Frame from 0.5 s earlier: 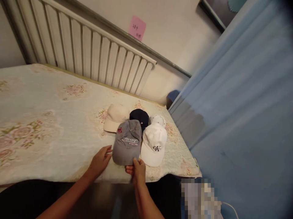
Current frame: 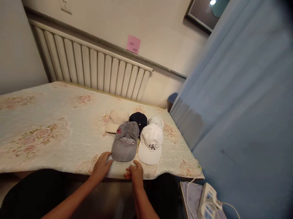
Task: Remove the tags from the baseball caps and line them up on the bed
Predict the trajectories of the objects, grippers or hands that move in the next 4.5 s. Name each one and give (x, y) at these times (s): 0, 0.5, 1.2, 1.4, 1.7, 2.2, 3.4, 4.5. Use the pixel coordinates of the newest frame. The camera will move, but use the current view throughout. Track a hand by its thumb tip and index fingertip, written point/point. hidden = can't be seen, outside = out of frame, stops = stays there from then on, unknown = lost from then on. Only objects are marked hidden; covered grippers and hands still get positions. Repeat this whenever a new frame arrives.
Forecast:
gray baseball cap: (125, 141) (125, 141) (125, 141) (125, 141) (125, 141) (125, 141) (127, 141) (114, 140)
left hand: (113, 158)/(113, 153) (121, 145)/(118, 128) (118, 145)/(120, 128) (118, 145)/(120, 128) (118, 145)/(119, 129) (118, 145)/(119, 129) (119, 159)/(124, 145) (102, 148)/(105, 144)
right hand: (131, 163)/(134, 159) (142, 147)/(149, 131) (141, 146)/(146, 132) (142, 145)/(146, 132) (141, 146)/(145, 132) (141, 145)/(144, 132) (135, 160)/(134, 155) (137, 159)/(137, 157)

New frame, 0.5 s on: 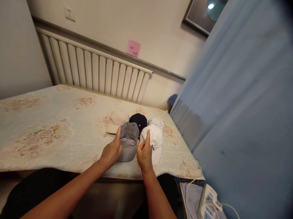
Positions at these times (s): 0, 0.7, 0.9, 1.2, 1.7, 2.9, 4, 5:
gray baseball cap: (127, 142) (127, 142) (127, 142) (127, 142) (127, 142) (127, 142) (114, 140) (109, 145)
left hand: (121, 145)/(118, 129) (118, 145)/(120, 129) (118, 145)/(120, 129) (119, 145)/(120, 129) (118, 145)/(119, 130) (119, 159)/(124, 145) (103, 147)/(106, 144) (90, 141)/(89, 139)
right hand: (141, 146)/(148, 132) (141, 146)/(146, 133) (141, 145)/(145, 133) (141, 146)/(145, 133) (141, 145)/(144, 133) (135, 160)/(134, 156) (137, 160)/(137, 157) (121, 156)/(125, 156)

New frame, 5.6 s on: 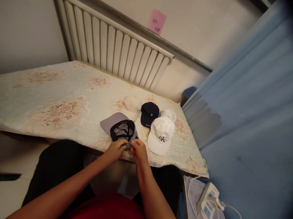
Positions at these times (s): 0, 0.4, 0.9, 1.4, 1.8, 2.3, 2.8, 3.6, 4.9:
gray baseball cap: (120, 130) (119, 129) (120, 132) (119, 136) (121, 137) (121, 139) (122, 140) (122, 142) (121, 144)
left hand: (126, 147)/(130, 146) (127, 144)/(126, 145) (124, 150)/(125, 149) (128, 151)/(126, 150) (127, 149)/(126, 150) (130, 149)/(129, 150) (128, 151)/(127, 152) (129, 151)/(128, 152) (121, 149)/(121, 145)
right hand: (131, 141)/(133, 143) (130, 144)/(127, 138) (130, 148)/(125, 147) (129, 148)/(130, 145) (131, 149)/(129, 149) (131, 148)/(132, 146) (133, 151)/(131, 151) (134, 151)/(129, 147) (143, 141)/(142, 142)

